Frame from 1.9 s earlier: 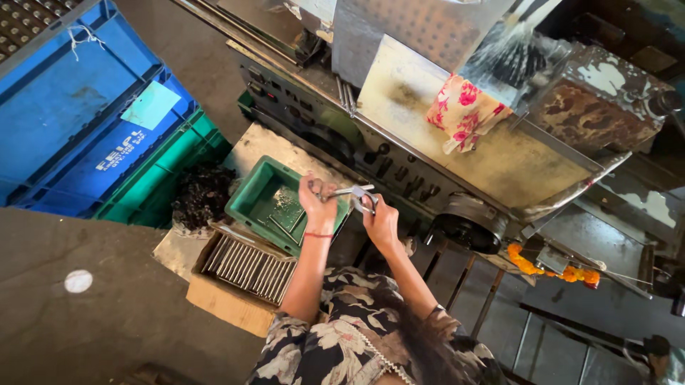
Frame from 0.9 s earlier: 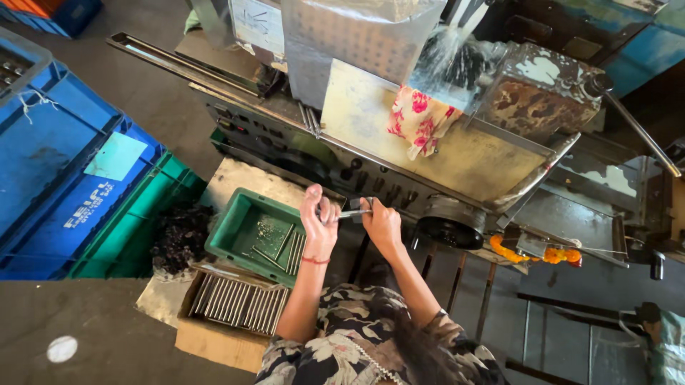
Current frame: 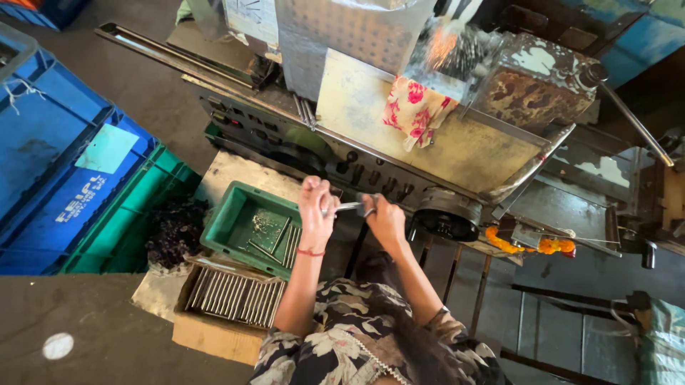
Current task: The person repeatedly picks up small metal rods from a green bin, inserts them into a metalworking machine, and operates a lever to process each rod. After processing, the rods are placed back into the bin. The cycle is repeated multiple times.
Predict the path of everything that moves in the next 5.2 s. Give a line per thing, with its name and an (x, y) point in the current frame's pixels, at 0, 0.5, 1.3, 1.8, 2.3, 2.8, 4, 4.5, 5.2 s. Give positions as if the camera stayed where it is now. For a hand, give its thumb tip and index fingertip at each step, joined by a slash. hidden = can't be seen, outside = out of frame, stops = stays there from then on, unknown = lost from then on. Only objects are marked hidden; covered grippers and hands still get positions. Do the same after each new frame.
flat metal snap gauge: (366, 205) (371, 201) (383, 192) (513, 124) (506, 122) stops
steel rod: (344, 206) (350, 204) (362, 190) (338, 186) (339, 204) (305, 222) hidden hidden hidden
metal ring drive dog: (321, 207) (327, 207) (337, 191) (322, 162) (329, 183) (305, 220) (374, 204) (382, 216) (328, 222)
steel rod: hidden hidden hidden hidden hidden hidden hidden (277, 285) (322, 239)
left hand: (325, 183)/(317, 187) (315, 180)/(318, 189) (338, 167)/(331, 171) (331, 154)/(333, 157) (344, 173)/(339, 188) (318, 207)/(305, 217) (292, 242)/(288, 233) (279, 289)/(277, 286) (327, 235)/(320, 215)
right hand: (367, 197)/(374, 204) (371, 196)/(377, 203) (384, 185)/(384, 192) (506, 120)/(515, 125) (363, 186)/(360, 190) (329, 199)/(327, 210) (396, 207)/(394, 206) (400, 220)/(399, 218) (350, 221)/(347, 217)

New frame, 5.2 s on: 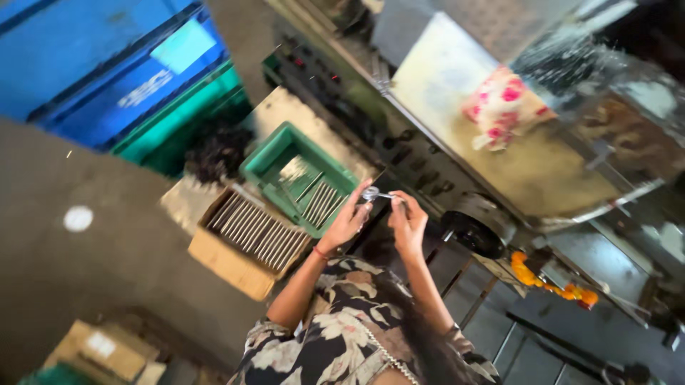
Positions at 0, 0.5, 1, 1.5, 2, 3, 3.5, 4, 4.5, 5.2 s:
metal ring drive dog: (371, 194) (401, 209) (412, 180) (436, 183) (481, 161) (531, 55) (546, 21) (538, 11) stops
steel rod: (360, 207) (393, 214) (384, 211) (433, 188) (458, 192) (569, 73) (562, 43) (568, 31) stops
steel rod: hidden hidden hidden (604, 18) (604, 18) (571, 31) (548, 68) (547, 38) (548, 37) (542, 42)
left hand: (366, 205)/(365, 183) (410, 218)/(409, 202) (426, 189)/(419, 188) (461, 195)/(453, 189) (495, 176)/(489, 171) (587, 37)/(578, 38) (569, 33)/(558, 27) (567, 28)/(546, 15) (568, 22)/(547, 13) (566, 14)/(547, 11)
right hand: (394, 200)/(392, 195) (426, 212)/(412, 212) (426, 203)/(431, 202) (457, 208)/(456, 201) (494, 204)/(475, 210) outside outside outside outside outside

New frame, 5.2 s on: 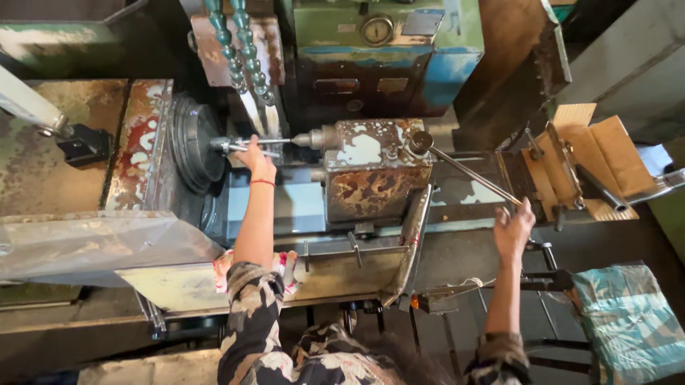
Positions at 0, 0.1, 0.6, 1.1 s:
steel rod: (260, 153) (272, 174) (362, 332) (377, 289)
metal ring drive dog: (233, 149) (233, 142) (356, 290) (380, 276)
left hand: (252, 129)/(238, 134) (250, 118)/(242, 125) (373, 296)/(378, 289) (387, 277)/(388, 280)
right hand: (504, 210)/(523, 200) (503, 227)/(505, 224) (379, 316)/(380, 304) (508, 264)/(534, 260)

